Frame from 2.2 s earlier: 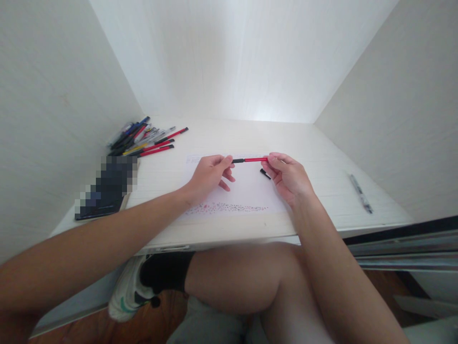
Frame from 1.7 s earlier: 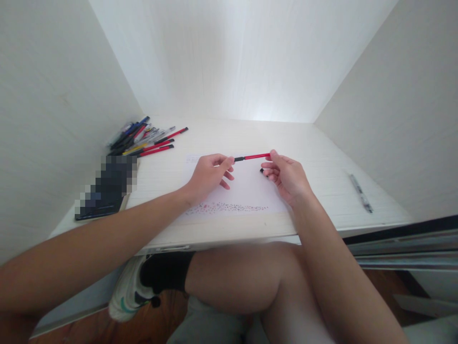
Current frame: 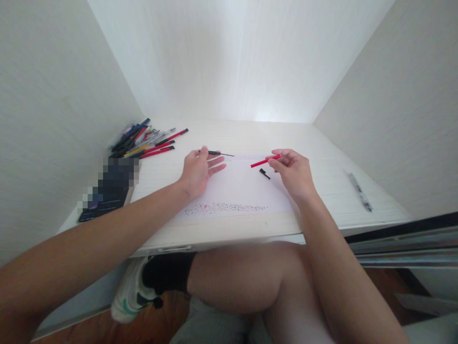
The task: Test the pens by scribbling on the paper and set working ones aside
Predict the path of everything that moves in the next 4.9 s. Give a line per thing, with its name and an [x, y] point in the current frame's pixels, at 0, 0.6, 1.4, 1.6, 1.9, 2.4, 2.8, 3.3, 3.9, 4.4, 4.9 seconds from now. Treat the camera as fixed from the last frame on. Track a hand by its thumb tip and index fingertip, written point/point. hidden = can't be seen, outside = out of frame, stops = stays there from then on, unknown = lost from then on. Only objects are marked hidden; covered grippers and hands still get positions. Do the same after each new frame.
red pen barrel: [263, 161] [270, 158] hidden hidden hidden hidden hidden hidden [273, 173] stops
black pen grip section: [213, 153] [216, 154] [223, 154] [225, 154] [230, 153] [227, 158] [217, 166] [216, 166] [215, 167] [214, 168] hidden
thin ink refill: [225, 155] [227, 156] [234, 158] [235, 157] [243, 153] [254, 157] [255, 158] [245, 163] [265, 162] [258, 174] [249, 181]
left hand: [208, 147]/[209, 151] [209, 147]/[210, 151] [217, 145]/[218, 153] [221, 144]/[221, 153] [226, 148]/[225, 154] [224, 155]/[222, 156] [213, 162]/[209, 164] [235, 171]/[230, 178] [214, 159]/[214, 165] [213, 161]/[212, 165] [231, 189]/[231, 169]
right hand: [268, 160]/[270, 154] [278, 156]/[280, 159] [241, 167]/[241, 161] [238, 160]/[241, 157] [251, 151]/[254, 152] [263, 152]/[265, 153] [259, 150]/[264, 156] [247, 157]/[249, 162] [267, 142]/[268, 159] [250, 169]/[262, 171] [238, 188]/[236, 196]

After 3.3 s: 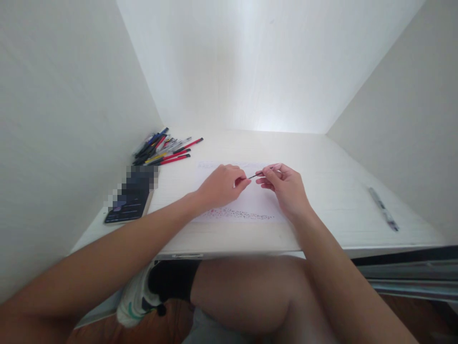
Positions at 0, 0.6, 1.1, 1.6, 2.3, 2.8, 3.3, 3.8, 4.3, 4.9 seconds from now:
thin ink refill: [260, 174] [281, 174] [274, 186] [264, 192] [264, 196] [263, 197] [263, 197] [266, 195] [271, 187] [273, 170]
left hand: [249, 181]/[244, 188] [228, 168]/[228, 174] [228, 170]/[225, 173] [245, 199]/[244, 178] [246, 198]/[243, 176] [244, 198]/[242, 176] [245, 198]/[242, 176] [245, 200]/[242, 176] [255, 182]/[249, 163] [243, 182]/[238, 179]
right hand: [262, 168]/[264, 173] [283, 154]/[284, 171] [266, 181]/[278, 183] [253, 199]/[251, 207] [254, 206]/[253, 212] [255, 206]/[253, 212] [256, 206]/[254, 211] [257, 203]/[255, 208] [259, 193]/[259, 199] [256, 174]/[257, 178]

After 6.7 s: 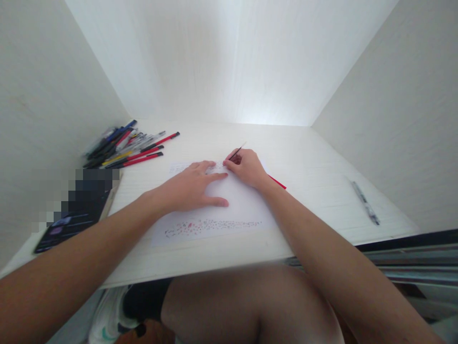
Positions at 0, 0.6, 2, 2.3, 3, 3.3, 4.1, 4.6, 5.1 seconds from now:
thin ink refill: [235, 154] [234, 155] [236, 155] [236, 155] [236, 154] [236, 153] [250, 138] [242, 141] [226, 150]
left hand: [228, 205]/[226, 175] [228, 204]/[226, 175] [229, 204]/[226, 175] [229, 203]/[225, 175] [229, 203]/[225, 175] [229, 204]/[225, 175] [198, 168]/[198, 167] [199, 173]/[196, 177] [202, 158]/[200, 164]
right hand: [225, 162]/[225, 165] [225, 163]/[225, 165] [227, 162]/[227, 165] [227, 162]/[227, 165] [228, 162]/[227, 164] [228, 162]/[227, 164] [236, 138]/[237, 142] [231, 143]/[233, 145] [221, 148]/[222, 153]

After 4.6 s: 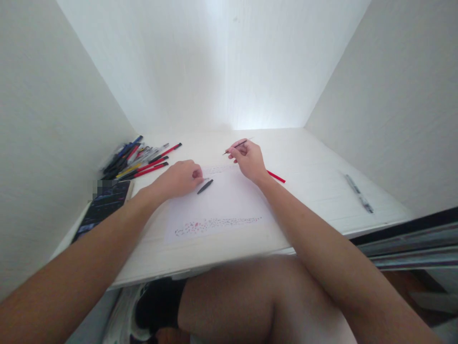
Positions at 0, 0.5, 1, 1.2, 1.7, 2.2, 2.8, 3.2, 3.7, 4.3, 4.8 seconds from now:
black pen grip section: [205, 186] [205, 186] [205, 186] [205, 186] [205, 186] [205, 186] [213, 171] [218, 176] stops
thin ink refill: [238, 145] [224, 155] [226, 155] [226, 155] [226, 160] [229, 153] [229, 152] [231, 150] [229, 150] [230, 148] [222, 159]
left hand: [201, 178]/[199, 181] [203, 164]/[202, 169] [205, 165]/[204, 171] [205, 165]/[204, 171] [211, 170]/[210, 176] [209, 172]/[208, 174] [210, 173]/[212, 168] [219, 175]/[218, 173] [218, 178]/[221, 175] [219, 178]/[222, 174] [218, 175]/[221, 172]
right hand: [229, 148]/[230, 150] [219, 153]/[221, 158] [219, 153]/[222, 158] [219, 153]/[221, 159] [215, 165]/[217, 168] [219, 157]/[224, 158] [220, 155]/[226, 154] [222, 153]/[228, 151] [219, 156]/[225, 153] [219, 157]/[224, 155] [220, 153]/[221, 147]

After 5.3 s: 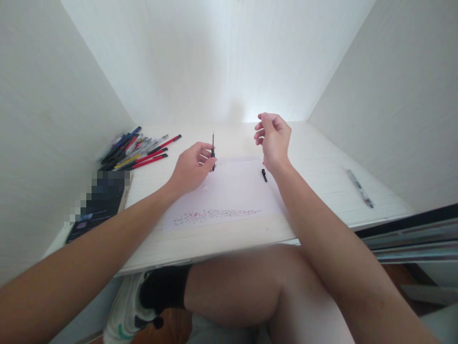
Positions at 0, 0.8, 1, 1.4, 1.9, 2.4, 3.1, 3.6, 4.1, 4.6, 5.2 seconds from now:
black pen grip section: [213, 161] [190, 150] [193, 152] [200, 155] [204, 160] [205, 160] [208, 163] stops
thin ink refill: [213, 144] [199, 140] [202, 142] [207, 146] [210, 152] [211, 152] [215, 154] [216, 155] [217, 153] [216, 152] [215, 150]
left hand: [216, 160]/[214, 153] [201, 152]/[204, 150] unknown
right hand: [262, 108]/[256, 118] [223, 176]/[217, 174] [210, 185]/[199, 184] [222, 185]/[210, 184] [235, 185]/[226, 182] [227, 189]/[219, 189] [233, 184]/[223, 185] [234, 185]/[227, 192] [235, 174]/[230, 172] [237, 172]/[234, 168] [234, 173]/[233, 169]

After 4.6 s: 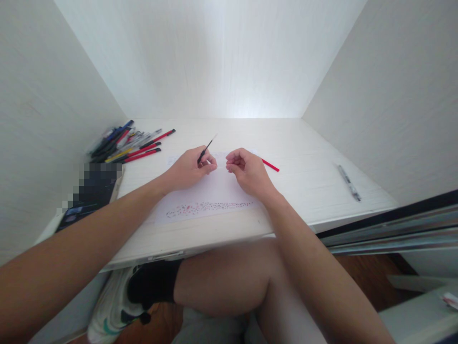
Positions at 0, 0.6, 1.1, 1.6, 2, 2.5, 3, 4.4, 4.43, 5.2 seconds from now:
red pen barrel: [270, 165] [270, 165] [270, 165] [270, 165] [270, 165] [264, 162] [265, 161] [215, 159] stops
black pen grip section: [201, 157] [200, 156] [199, 154] [196, 152] [197, 152] [199, 154] [200, 155] [193, 156] stops
thin ink refill: [208, 145] [208, 144] [204, 142] [199, 138] [201, 137] [205, 140] [206, 141] [195, 144] [194, 145] [191, 143]
left hand: [215, 167]/[203, 163] [214, 166]/[203, 163] [214, 165]/[201, 162] [217, 158]/[200, 157] [220, 161]/[201, 158] [219, 163]/[202, 161] [220, 164]/[203, 162] [228, 159]/[204, 162] stops
right hand: [229, 166]/[227, 162] [227, 167]/[226, 163] [225, 168]/[225, 163] [223, 168]/[219, 166] [224, 163]/[220, 163] [269, 160]/[266, 158] [266, 159]/[267, 160] [229, 157]/[221, 157] [229, 157]/[221, 157] [220, 161]/[227, 157]

